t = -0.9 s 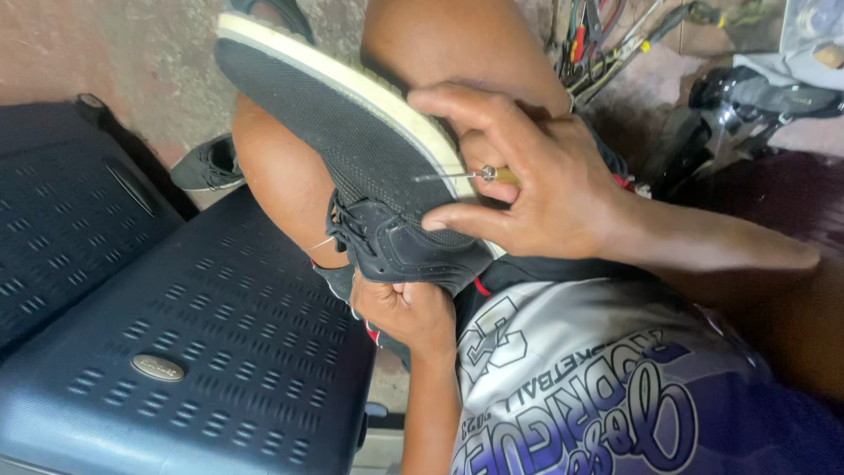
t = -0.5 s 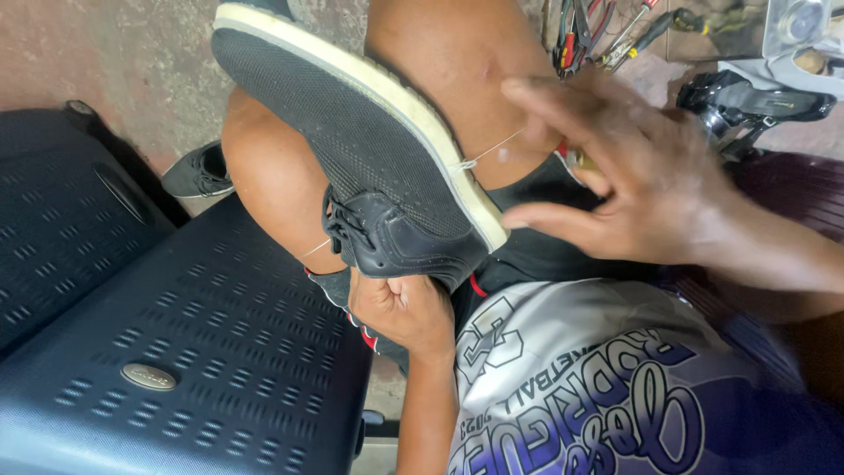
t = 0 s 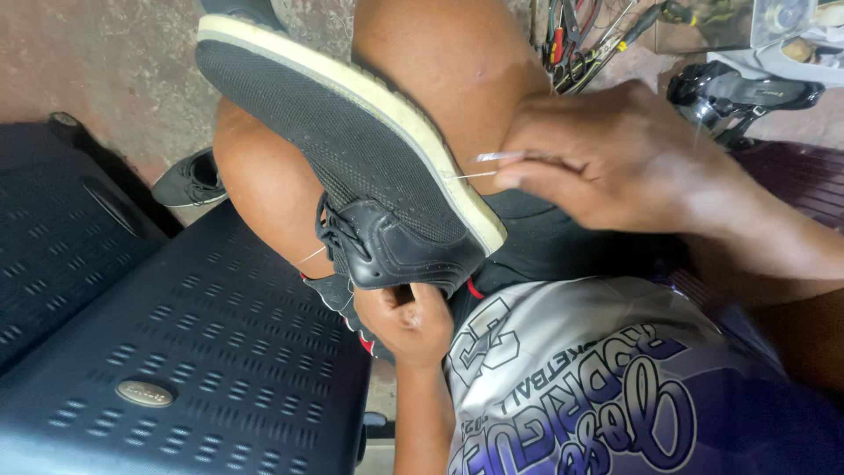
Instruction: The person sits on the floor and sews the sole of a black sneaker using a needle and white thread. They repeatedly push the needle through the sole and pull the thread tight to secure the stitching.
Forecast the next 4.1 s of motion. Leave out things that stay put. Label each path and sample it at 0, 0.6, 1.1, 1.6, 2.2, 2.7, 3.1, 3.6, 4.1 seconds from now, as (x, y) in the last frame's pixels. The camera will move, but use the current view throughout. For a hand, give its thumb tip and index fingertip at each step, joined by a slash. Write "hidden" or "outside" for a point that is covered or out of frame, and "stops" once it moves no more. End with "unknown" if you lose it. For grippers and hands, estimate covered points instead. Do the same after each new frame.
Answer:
stitching awl needle: (517, 156) (506, 147) (463, 162) (465, 164) (466, 166) (462, 168) (456, 162) (470, 165) (447, 173)
white thread: (472, 175) (309, 247) (508, 78) (490, 70) stops
left hand: (410, 262)/(399, 241) (412, 245)/(404, 235) (407, 265)/(401, 248) (451, 261)/(423, 224) (437, 238)/(413, 206) (442, 237)/(417, 208) (446, 234)/(430, 210) (443, 232)/(422, 200) (446, 227)/(432, 204)
right hand: (506, 178)/(525, 169) (457, 183)/(477, 182) (403, 177)/(436, 168) (616, 29)/(599, 54) (509, 164)/(473, 149) (515, 188)/(478, 155) (523, 187)/(481, 155) (495, 170)/(493, 155) (469, 170)/(478, 153)

